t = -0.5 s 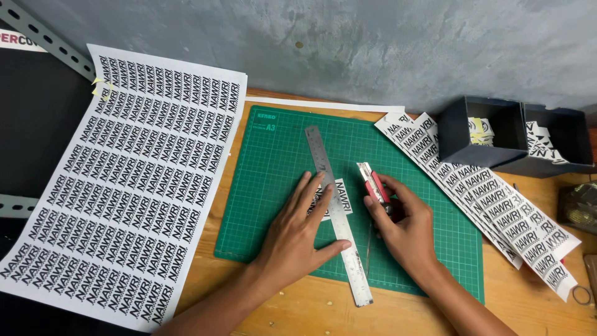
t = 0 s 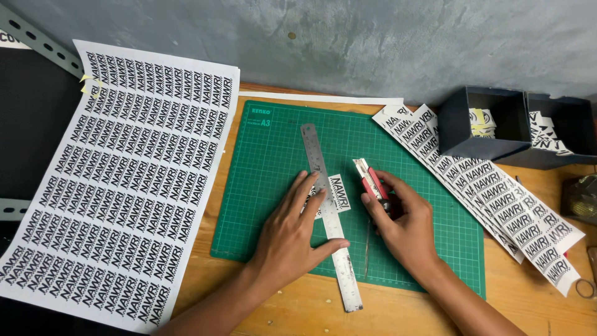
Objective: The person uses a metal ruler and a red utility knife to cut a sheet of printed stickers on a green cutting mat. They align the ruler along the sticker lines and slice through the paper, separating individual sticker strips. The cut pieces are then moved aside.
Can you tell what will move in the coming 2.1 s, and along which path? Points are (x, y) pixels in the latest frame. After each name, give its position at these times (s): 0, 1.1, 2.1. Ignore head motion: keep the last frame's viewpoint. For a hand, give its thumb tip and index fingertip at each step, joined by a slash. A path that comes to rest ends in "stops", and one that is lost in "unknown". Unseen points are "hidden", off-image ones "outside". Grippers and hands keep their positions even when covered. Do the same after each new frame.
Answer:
left hand: (349, 243)/(326, 192) (343, 232)/(330, 180) (342, 233)/(332, 183)

